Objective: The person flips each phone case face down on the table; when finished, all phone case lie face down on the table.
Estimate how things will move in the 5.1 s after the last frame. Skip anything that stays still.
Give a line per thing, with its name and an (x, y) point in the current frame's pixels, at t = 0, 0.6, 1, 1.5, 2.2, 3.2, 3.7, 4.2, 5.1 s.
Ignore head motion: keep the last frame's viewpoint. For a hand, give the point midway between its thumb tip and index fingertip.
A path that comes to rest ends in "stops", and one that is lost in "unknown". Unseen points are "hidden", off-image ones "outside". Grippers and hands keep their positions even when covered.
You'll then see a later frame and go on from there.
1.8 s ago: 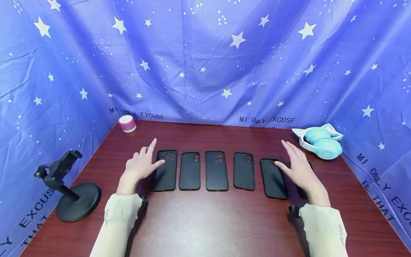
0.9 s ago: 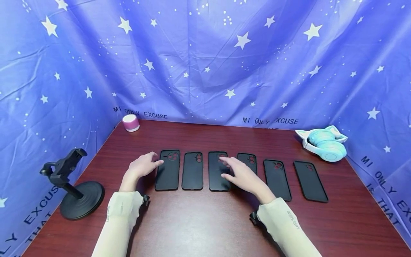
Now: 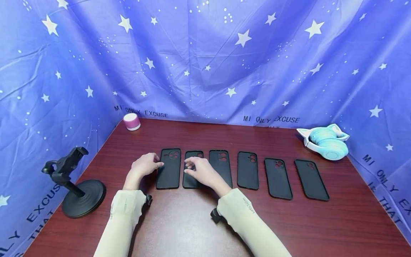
black phone case: (169, 168) (168, 169) (168, 168) (165, 167) (154, 165) (158, 164) (162, 164) (165, 164) (166, 169)
left hand: (163, 164) (162, 169) (161, 169) (158, 166) (149, 161) (157, 157) (160, 159) (161, 165) (160, 165)
right hand: (187, 167) (179, 168) (178, 168) (174, 170) (170, 170) (160, 167) (161, 167) (168, 166) (175, 167)

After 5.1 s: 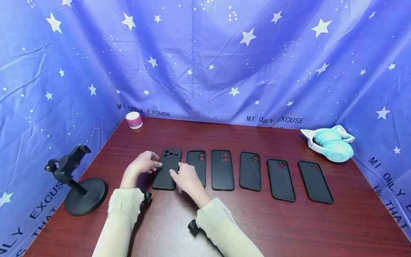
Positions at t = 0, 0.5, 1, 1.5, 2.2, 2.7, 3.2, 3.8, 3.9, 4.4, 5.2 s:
left hand: (162, 164) (172, 156) (186, 159) (190, 161) (190, 161) (188, 156) (191, 156) (194, 158) (193, 158) (195, 161) (195, 162)
right hand: (177, 166) (190, 161) (202, 162) (204, 162) (204, 162) (203, 162) (201, 163) (200, 160) stops

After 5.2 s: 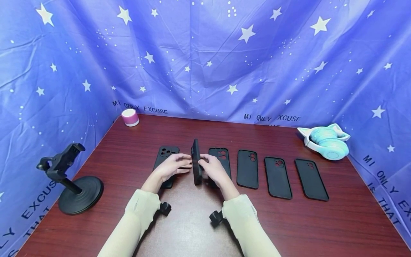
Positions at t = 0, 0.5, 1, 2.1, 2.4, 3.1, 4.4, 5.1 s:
left hand: (192, 160) (190, 159) (189, 158) (189, 155) (196, 155) (213, 156) (216, 154) (212, 152)
right hand: (200, 158) (208, 158) (209, 163) (209, 161) (217, 157) (234, 156) (231, 160) (230, 160)

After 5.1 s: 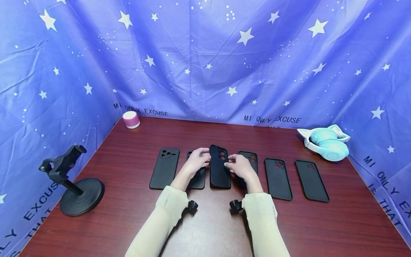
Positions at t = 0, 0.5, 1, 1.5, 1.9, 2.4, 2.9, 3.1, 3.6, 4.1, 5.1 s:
left hand: (212, 153) (213, 154) (215, 154) (218, 154) (220, 156) (220, 160) (219, 159) (218, 159) (218, 158) (222, 156) (243, 160)
right hand: (230, 162) (228, 161) (225, 159) (226, 155) (223, 157) (228, 155) (237, 158) (236, 162) (232, 165) (237, 159) (260, 162)

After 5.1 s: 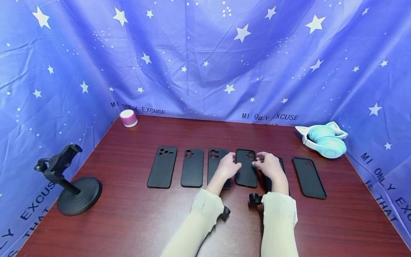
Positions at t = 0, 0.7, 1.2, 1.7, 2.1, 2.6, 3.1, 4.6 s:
left hand: (241, 158) (243, 161) (241, 161) (242, 159) (245, 160) (250, 161) (249, 164) (242, 161)
right hand: (258, 160) (258, 160) (256, 160) (255, 158) (254, 155) (251, 155) (256, 153) (258, 164)

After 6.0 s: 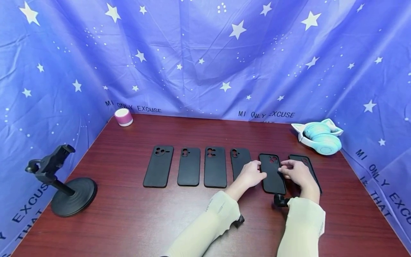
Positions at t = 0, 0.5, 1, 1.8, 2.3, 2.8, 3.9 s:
right hand: (284, 167) (284, 171) (283, 171) (276, 168) (274, 163) (272, 162) (285, 161)

